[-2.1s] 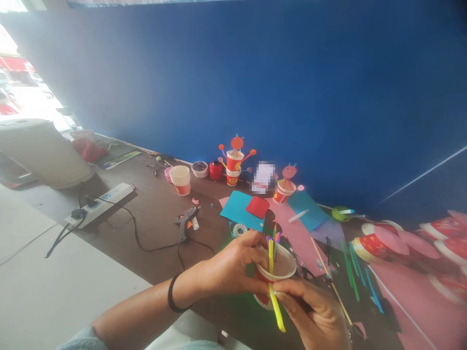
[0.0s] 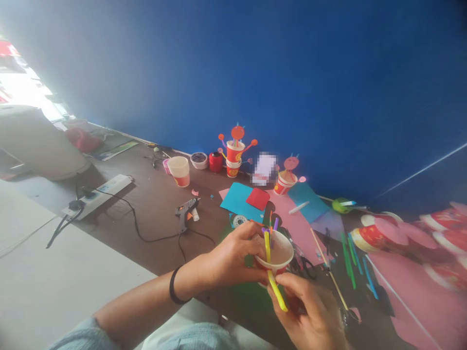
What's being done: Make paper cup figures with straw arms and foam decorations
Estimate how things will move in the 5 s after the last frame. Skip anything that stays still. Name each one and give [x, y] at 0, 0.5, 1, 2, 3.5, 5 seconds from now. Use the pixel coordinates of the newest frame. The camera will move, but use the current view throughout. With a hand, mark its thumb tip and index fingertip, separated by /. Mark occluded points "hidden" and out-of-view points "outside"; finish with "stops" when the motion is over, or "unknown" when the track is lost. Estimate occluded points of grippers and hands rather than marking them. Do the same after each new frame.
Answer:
left hand: [276, 283]/[269, 266] [272, 281]/[264, 266] [272, 287]/[268, 270] [275, 299]/[271, 273] [277, 292]/[274, 272] [275, 293]/[267, 276]
right hand: [277, 287]/[273, 280] [282, 287]/[273, 282] [282, 287]/[271, 292] [281, 294]/[264, 286] [285, 292]/[271, 292] [282, 296]/[276, 297]

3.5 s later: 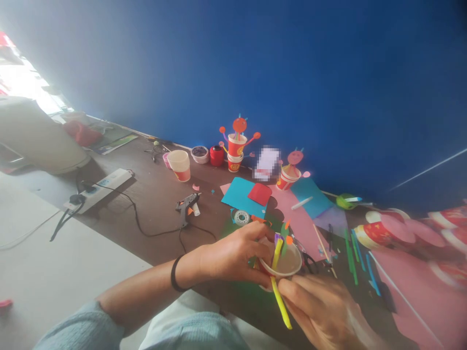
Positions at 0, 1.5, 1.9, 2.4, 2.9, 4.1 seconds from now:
red paper cup figure with straws and green foam head: [279, 262] [278, 266] [273, 251] [248, 225] [241, 237] [256, 252]
left hand: [279, 291]/[276, 270] [277, 291]/[269, 274] [273, 276]/[270, 263] [248, 242]/[243, 238] [240, 252]/[234, 248] [257, 271]/[252, 261]
right hand: [288, 291]/[273, 290] [285, 295]/[278, 295] [284, 276]/[285, 291] [323, 271]/[322, 284] [281, 276]/[275, 273] [279, 272]/[277, 273]

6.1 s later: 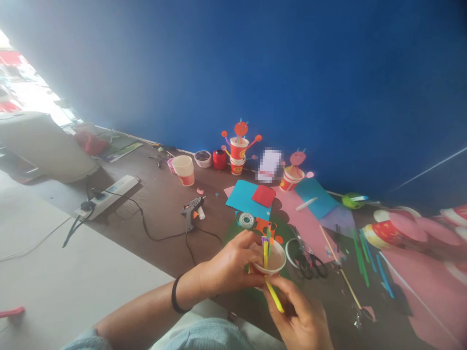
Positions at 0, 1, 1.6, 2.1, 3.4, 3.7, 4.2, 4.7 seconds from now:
red paper cup figure with straws and green foam head: [268, 262] [275, 254] [283, 250] [279, 269] [272, 281] [271, 277] [262, 273] [264, 279]
left hand: [272, 284]/[268, 271] [270, 271]/[265, 258] [265, 242]/[263, 243] [272, 243]/[269, 245] [278, 262]/[282, 271] [275, 262]/[279, 255] [262, 256]/[270, 260] [269, 261]/[272, 269]
right hand: [269, 293]/[266, 282] [279, 264]/[275, 261] [269, 266]/[268, 245] unknown

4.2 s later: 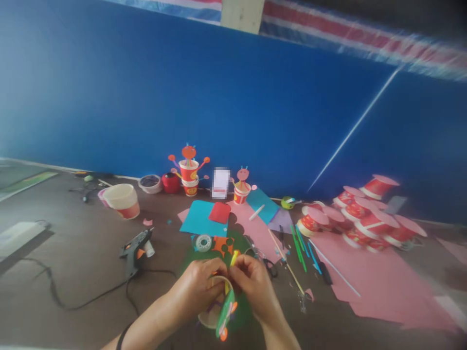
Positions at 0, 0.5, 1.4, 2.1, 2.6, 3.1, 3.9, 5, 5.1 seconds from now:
red paper cup figure with straws and green foam head: [217, 301] [218, 308] [215, 315] [213, 319] [214, 317] [213, 313] [213, 316] [216, 306] [216, 308]
left hand: [216, 283]/[224, 283] [222, 286]/[226, 293] [222, 289]/[229, 292] [221, 293]/[231, 292] [222, 291]/[230, 295] [217, 292]/[224, 282] [211, 290]/[217, 281] [217, 292]/[235, 268] [217, 294]/[235, 268]
right hand: [229, 267]/[234, 276] [227, 274]/[233, 284] [228, 280]/[231, 279] [229, 286]/[230, 281] [228, 278]/[232, 284] [228, 280]/[230, 288] [230, 291]/[216, 296] [235, 292]/[231, 296] [236, 288]/[232, 293]

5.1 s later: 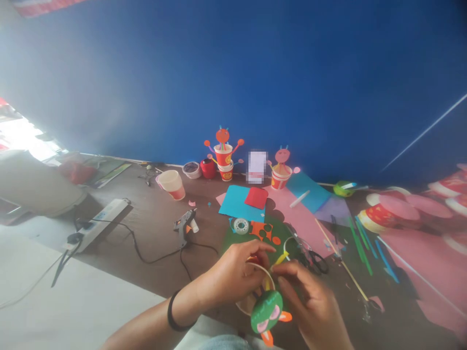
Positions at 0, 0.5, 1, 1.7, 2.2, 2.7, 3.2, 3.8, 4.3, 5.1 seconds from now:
red paper cup figure with straws and green foam head: [256, 290] [254, 291] [260, 290] [263, 263] [265, 262] [264, 262] [263, 263] [267, 266] [268, 268] [270, 271]
left hand: [257, 277]/[276, 255] [256, 279]/[273, 260] [270, 261]/[270, 264] [262, 245]/[266, 249] [261, 241]/[267, 247] [261, 242]/[264, 247] [263, 241]/[264, 246] [268, 245]/[268, 250] [268, 246]/[269, 251] [269, 248]/[271, 253]
right hand: [278, 277]/[274, 279] [273, 268]/[272, 274] [273, 259]/[276, 267] [270, 242]/[272, 247] [269, 233]/[267, 238] [268, 232]/[268, 239] [270, 233]/[266, 236] [273, 234]/[270, 239] [274, 236]/[270, 241] [275, 237]/[271, 243]

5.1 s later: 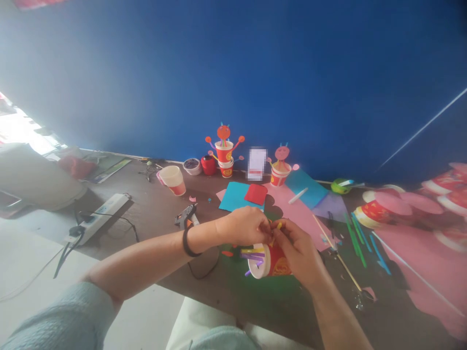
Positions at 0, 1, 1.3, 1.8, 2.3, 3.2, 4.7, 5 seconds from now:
left hand: [268, 238]/[270, 244] [270, 239]/[271, 243] [272, 240]/[273, 246] [271, 240]/[274, 247] [271, 243]/[272, 245] [271, 243]/[271, 247] [268, 233]/[264, 239] [252, 237]/[268, 226]
right hand: [274, 229]/[270, 234] [276, 230]/[273, 233] [277, 231]/[274, 234] [278, 233]/[274, 234] [278, 235]/[275, 235] [278, 236]/[274, 237] [289, 237]/[283, 233] [289, 237]/[282, 232]

